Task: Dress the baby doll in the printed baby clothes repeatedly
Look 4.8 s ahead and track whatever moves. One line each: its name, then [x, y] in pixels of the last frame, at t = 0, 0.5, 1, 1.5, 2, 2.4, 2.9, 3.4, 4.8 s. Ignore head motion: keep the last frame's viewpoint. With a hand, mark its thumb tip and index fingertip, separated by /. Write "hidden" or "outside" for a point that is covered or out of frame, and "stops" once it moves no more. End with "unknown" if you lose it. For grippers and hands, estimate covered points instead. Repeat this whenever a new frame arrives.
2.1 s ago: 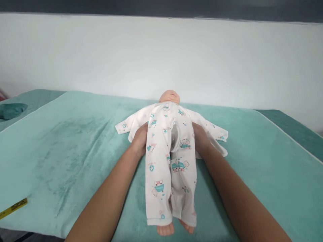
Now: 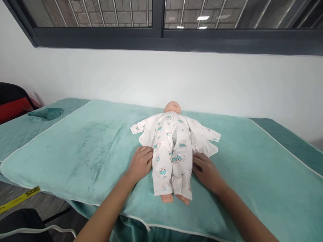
white printed baby shirt: [173, 125] [174, 126] [173, 128] [172, 132] stops
left hand: [152, 156]/[155, 159] [144, 139]/[141, 140] [168, 129]/[167, 133] [157, 136]/[159, 138] [167, 114]/[172, 111] [174, 112]/[172, 114] [174, 109]/[174, 111] [173, 110]/[172, 111] [172, 113]/[169, 106]
right hand: [194, 165]/[187, 165] [207, 145]/[211, 146] [183, 144]/[183, 143] [186, 134]/[184, 135] [173, 113]/[176, 116] [179, 109]/[178, 113] [177, 108]/[176, 112] [173, 112]/[174, 112] [172, 114]/[174, 110]

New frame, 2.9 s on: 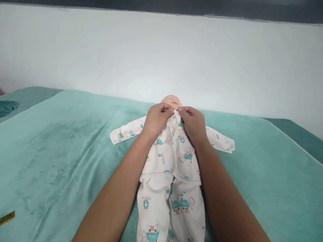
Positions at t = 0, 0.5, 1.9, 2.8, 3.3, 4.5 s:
left hand: [174, 110]/[175, 113] [174, 111]/[171, 112] [171, 116]/[167, 105] [169, 118]/[172, 107] [170, 118]/[168, 106] [171, 113]/[175, 113]
right hand: [179, 109]/[178, 114] [174, 115]/[174, 114] [172, 118]/[174, 112] [174, 119]/[167, 109] [174, 119]/[167, 108] [179, 117]/[170, 115]

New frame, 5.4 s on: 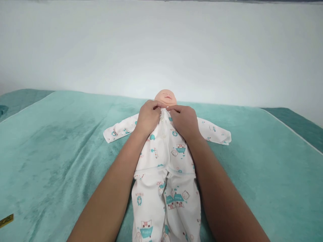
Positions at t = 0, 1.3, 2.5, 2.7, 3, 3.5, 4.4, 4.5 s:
left hand: [159, 110]/[167, 109] [165, 120]/[164, 122] [165, 126]/[162, 120] [163, 127]/[160, 120] [161, 127]/[160, 123] [163, 142]/[161, 144] [166, 143]/[164, 141] [166, 144]/[164, 142]
right hand: [173, 112]/[165, 114] [168, 122]/[169, 123] [162, 133]/[162, 126] [161, 132]/[164, 122] [167, 122]/[170, 128] [166, 148]/[177, 155] [170, 136]/[173, 150] [168, 140]/[172, 148]

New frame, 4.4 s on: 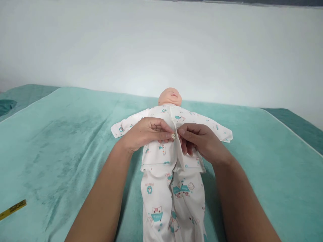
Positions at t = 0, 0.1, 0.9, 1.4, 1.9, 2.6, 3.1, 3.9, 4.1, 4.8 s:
left hand: [174, 137]/[173, 136] [175, 138]/[172, 137] [171, 140]/[173, 134] [172, 137]/[173, 130] [172, 134]/[175, 130] [163, 127]/[172, 128] [171, 126]/[176, 125] [174, 124]/[169, 135] [166, 115]/[161, 129] [136, 218]/[137, 215]
right hand: [179, 130]/[181, 144] [177, 134]/[180, 142] [171, 146]/[180, 139] [173, 137]/[180, 140] [175, 136]/[177, 141] [174, 141]/[177, 144] [174, 142]/[178, 146] [173, 156]/[180, 160] [185, 177]/[187, 166] outside

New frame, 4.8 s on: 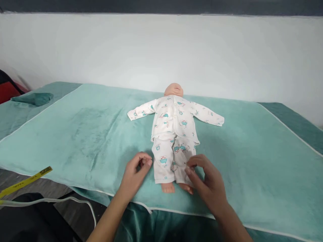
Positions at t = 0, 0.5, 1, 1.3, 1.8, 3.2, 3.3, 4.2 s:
left hand: [150, 161]/[151, 162] [161, 187]/[161, 176] [156, 193]/[159, 188] [154, 192]/[160, 185] [181, 193]/[186, 181] [136, 120]/[132, 113] [133, 117]/[132, 112] [140, 114]/[136, 108]
right hand: [188, 170]/[189, 169] [172, 181]/[168, 180] [171, 195]/[169, 198] [169, 199]/[165, 201] [191, 189]/[191, 182] [216, 124]/[222, 121] [214, 121]/[220, 118] [206, 116]/[206, 111]

